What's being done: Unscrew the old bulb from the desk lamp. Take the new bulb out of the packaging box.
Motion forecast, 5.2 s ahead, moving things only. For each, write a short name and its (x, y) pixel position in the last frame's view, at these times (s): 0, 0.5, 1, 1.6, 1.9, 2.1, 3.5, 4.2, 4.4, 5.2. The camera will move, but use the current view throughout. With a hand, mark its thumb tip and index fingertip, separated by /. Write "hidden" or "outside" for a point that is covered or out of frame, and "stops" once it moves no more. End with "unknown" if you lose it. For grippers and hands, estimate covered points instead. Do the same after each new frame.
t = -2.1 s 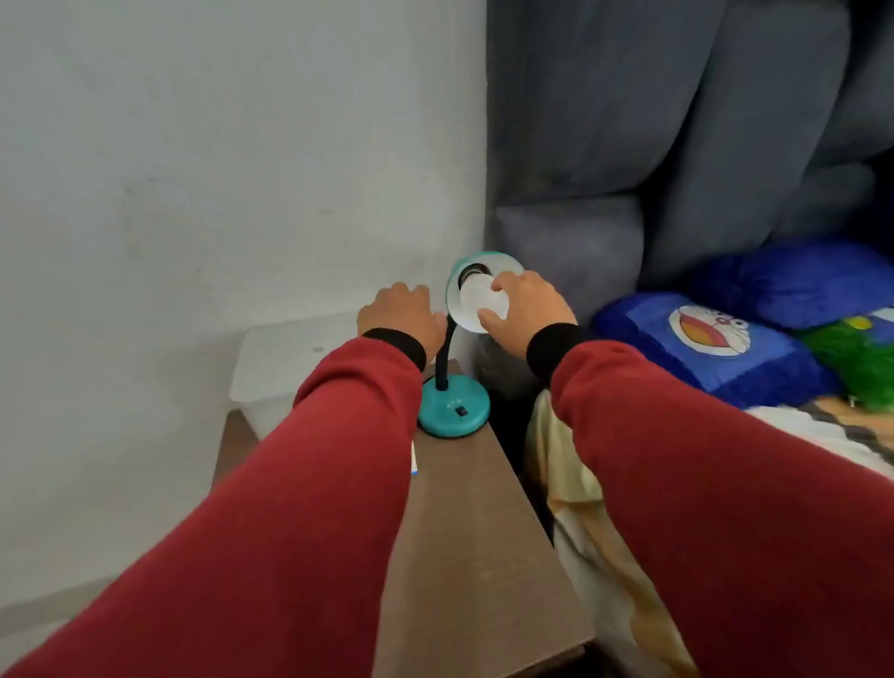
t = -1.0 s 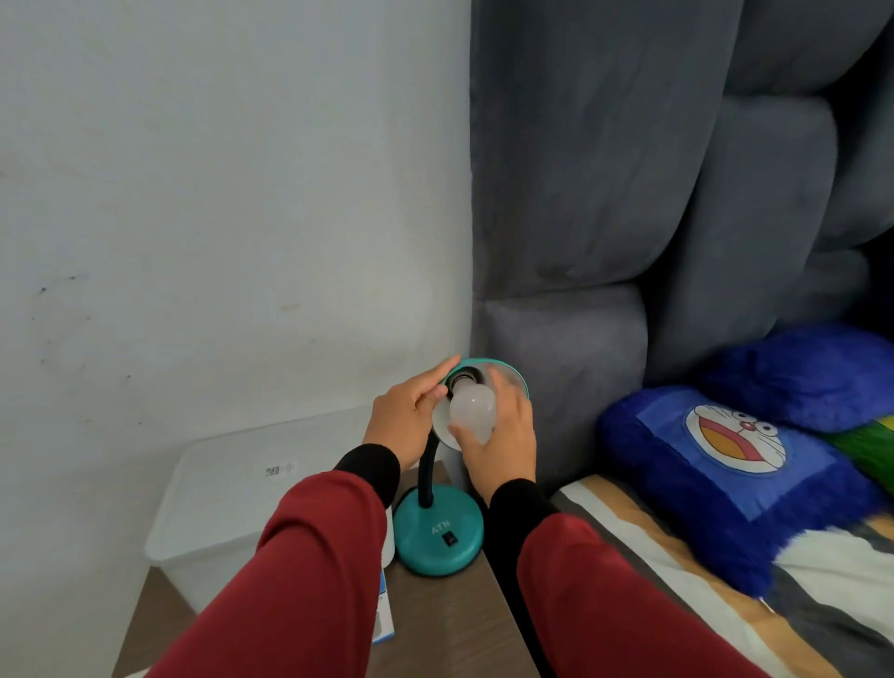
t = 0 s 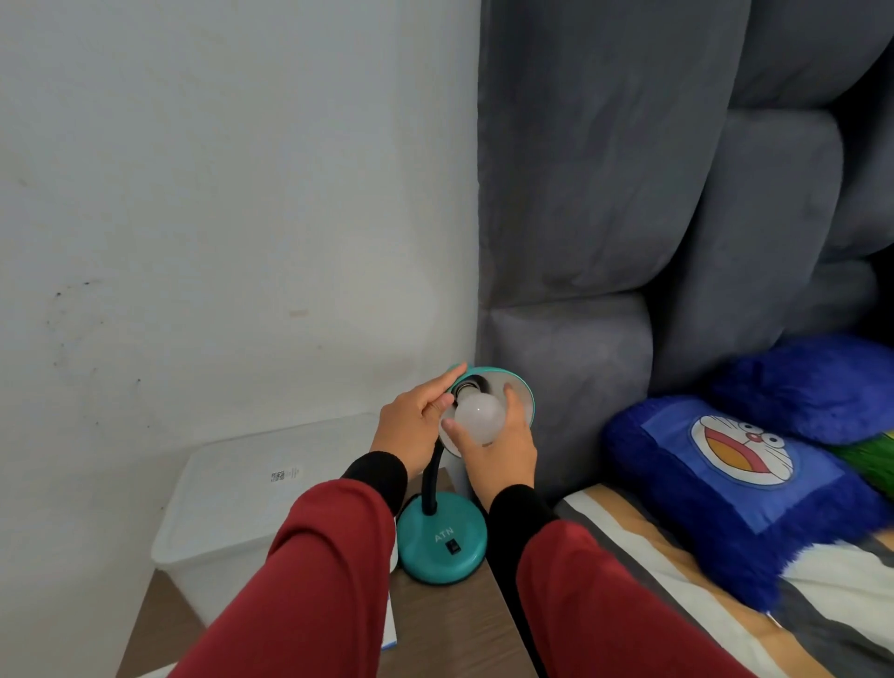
white light bulb: (479, 414) (478, 413) (478, 410) (473, 417) (476, 421) (482, 421) (440, 597) (415, 626) (405, 643) (411, 642)
blue and white bulb packaging box: (390, 626) (390, 626) (390, 626) (390, 626) (390, 626) (390, 626) (364, 607) (359, 601) stops
left hand: (446, 391)/(466, 360) (447, 391)/(464, 360) (447, 391)/(464, 360) (448, 392)/(464, 361) (447, 391)/(464, 361) (447, 389)/(463, 360) (337, 604)/(334, 562) (342, 606)/(319, 575) stops
right hand: (448, 423)/(500, 383) (456, 429)/(493, 376) (452, 428)/(491, 375) (449, 429)/(486, 379) (458, 437)/(480, 395) (461, 431)/(488, 395) (421, 595)/(448, 581) (391, 626)/(423, 583) (381, 610)/(401, 559) (377, 604)/(389, 549)

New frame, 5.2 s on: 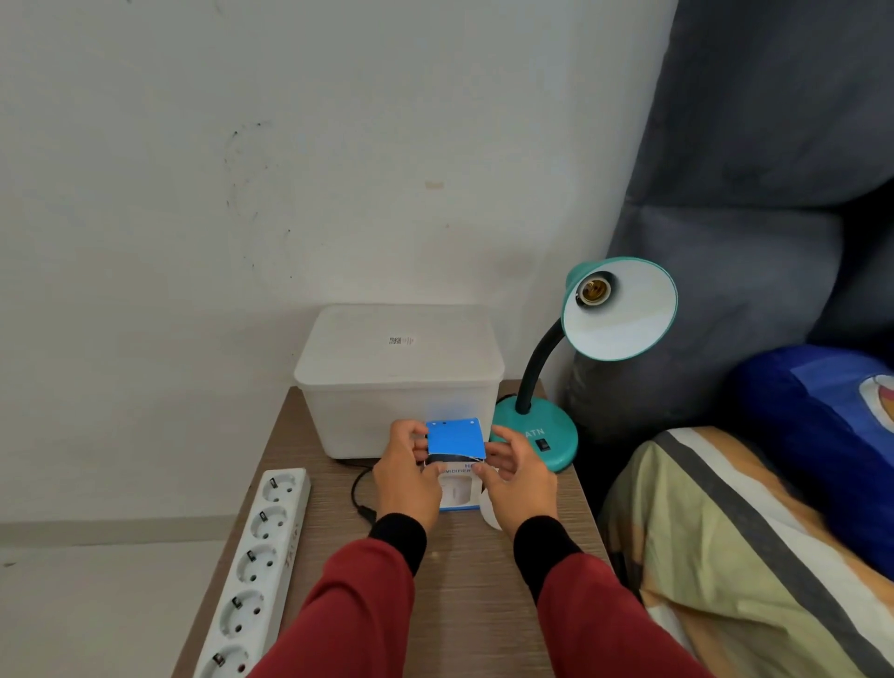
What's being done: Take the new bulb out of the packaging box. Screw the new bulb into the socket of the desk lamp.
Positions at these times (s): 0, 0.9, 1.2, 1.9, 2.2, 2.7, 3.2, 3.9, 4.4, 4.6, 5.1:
white light bulb: hidden (451, 441) (447, 441) (508, 416) (520, 419) (506, 423) (512, 408) (645, 324) (618, 311) stops
left hand: (439, 461)/(428, 431) (448, 460)/(436, 382) (446, 459)/(434, 381) (447, 459)/(431, 415) (447, 446)/(443, 402) (451, 453)/(454, 424) (447, 474)/(448, 417) (578, 284)/(622, 222) (551, 288)/(632, 246) stops
right hand: (474, 467)/(489, 425) (439, 454)/(458, 421) (434, 455)/(456, 419) (519, 399)/(524, 385) (543, 404)/(537, 377) (511, 417)/(517, 394) (494, 415)/(520, 368) (623, 341)/(654, 287) (600, 322)/(633, 277) (597, 303)/(635, 289) (603, 296)/(635, 299)

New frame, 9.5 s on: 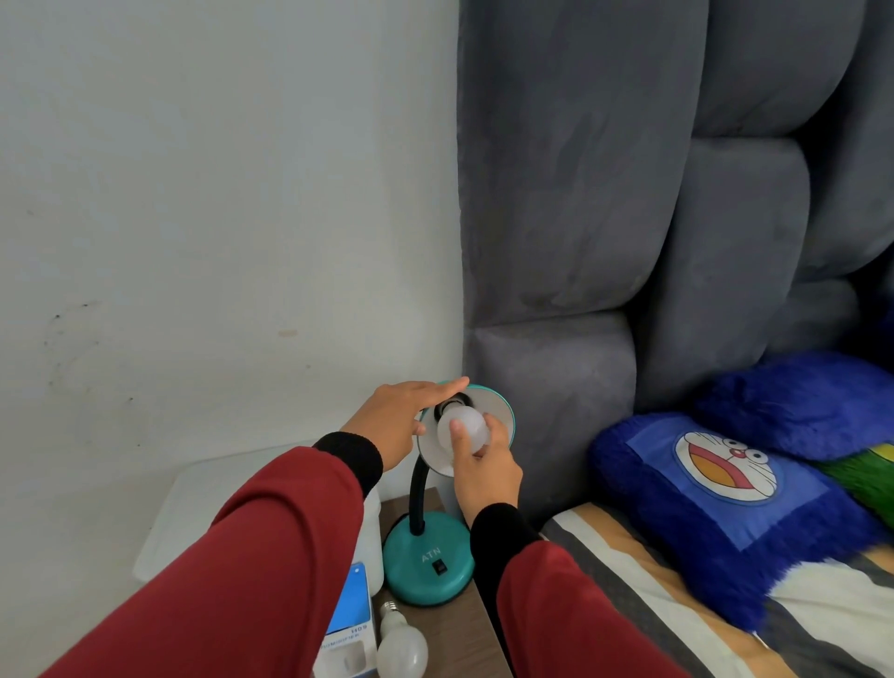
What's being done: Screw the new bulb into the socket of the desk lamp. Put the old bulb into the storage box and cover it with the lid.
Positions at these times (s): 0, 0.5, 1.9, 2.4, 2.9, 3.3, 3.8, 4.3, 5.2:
white storage box lid: (197, 491) (197, 491) (197, 491) (197, 491) (197, 491) (197, 491) (221, 506) (225, 493) outside
left hand: (406, 420)/(462, 371) (408, 420)/(463, 370) (354, 491)/(333, 484) (239, 542)/(214, 539) (134, 600)/(111, 576) (191, 554)/(158, 504) (216, 519)/(183, 495) (211, 507)/(178, 480) outside
right hand: (451, 422)/(484, 407) (438, 434)/(473, 400) (464, 480)/(475, 442) (393, 540)/(423, 504) (299, 564)/(344, 523) (298, 525)/(321, 458) (313, 496)/(356, 461) (306, 484)/(355, 451) outside

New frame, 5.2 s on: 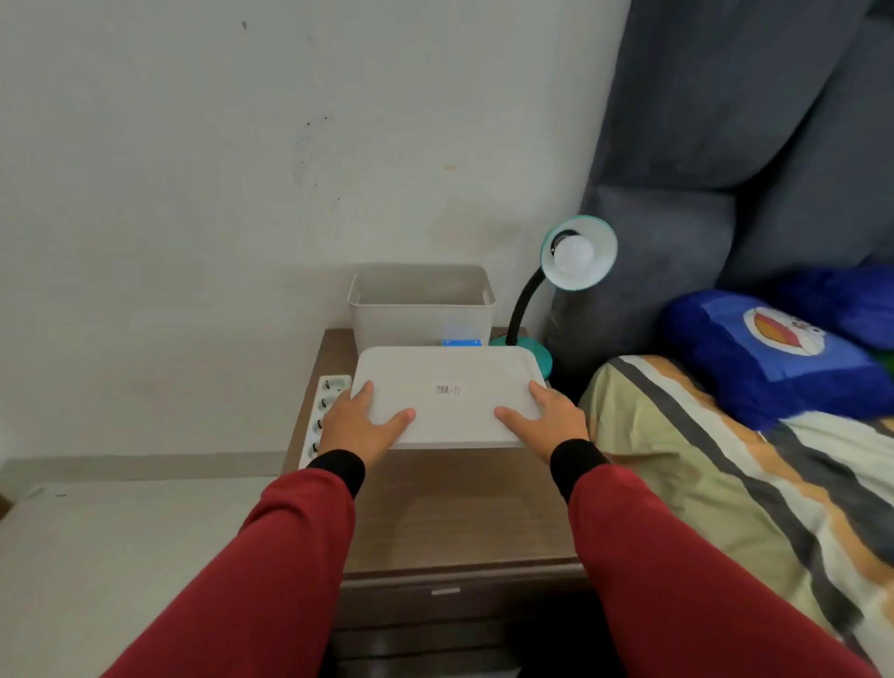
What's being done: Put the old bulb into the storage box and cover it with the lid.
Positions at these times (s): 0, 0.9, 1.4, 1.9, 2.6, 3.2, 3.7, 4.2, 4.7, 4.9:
white light bulb: (497, 395) (497, 395) (497, 395) (495, 389) (507, 335) (460, 250) (446, 297) (454, 297) stops
white storage box lid: (448, 394) (450, 501) (448, 493) stops
left hand: (412, 405)/(366, 379) (409, 522)/(376, 514) (393, 438)/(376, 435) (396, 389)/(381, 386) (391, 345)/(376, 338) (391, 259)/(385, 259) (396, 299)/(388, 298) (393, 285)/(388, 284) (379, 262)/(374, 262) (375, 270)/(369, 268)
right hand: (497, 407)/(533, 383) (502, 513)/(524, 494) (515, 448)/(525, 430) (478, 396)/(505, 354) (491, 336)/(517, 316) (444, 255)/(464, 242) (433, 302)/(446, 292) (443, 300)/(455, 290) (465, 280)/(477, 270) (475, 291)/(490, 284)

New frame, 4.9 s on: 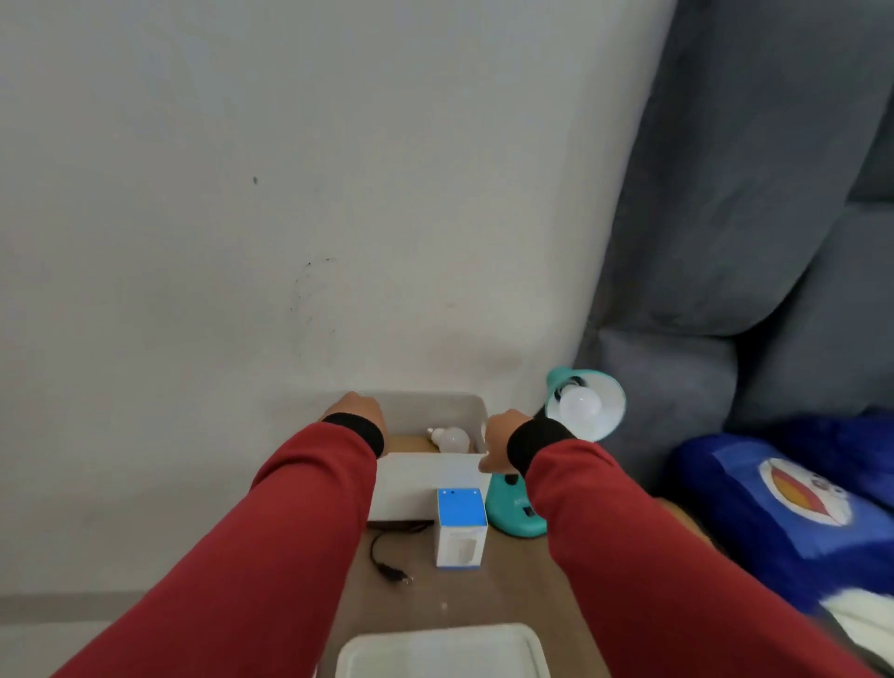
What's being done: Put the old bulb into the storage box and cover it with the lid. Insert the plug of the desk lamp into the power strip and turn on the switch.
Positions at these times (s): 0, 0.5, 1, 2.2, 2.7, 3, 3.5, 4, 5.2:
white storage box lid: (441, 656) (441, 656) outside (417, 420) stops
black lamp plug: (393, 573) (393, 573) (393, 573) (393, 573) (393, 573) (393, 573) (393, 573) (393, 573) (371, 561)
left hand: (370, 432)/(363, 424) (398, 637)/(372, 622) outside (385, 430)/(350, 403) (389, 420)/(357, 402) (388, 421)/(356, 406) (372, 430)/(351, 430) (323, 453)/(308, 451) (286, 613)/(289, 568)
right hand: (480, 460)/(494, 445) (517, 657)/(531, 622) outside (461, 426)/(486, 406) (455, 422)/(479, 410) (456, 425)/(478, 414) (473, 431)/(483, 430) (458, 456)/(471, 450) (373, 570)/(358, 554)

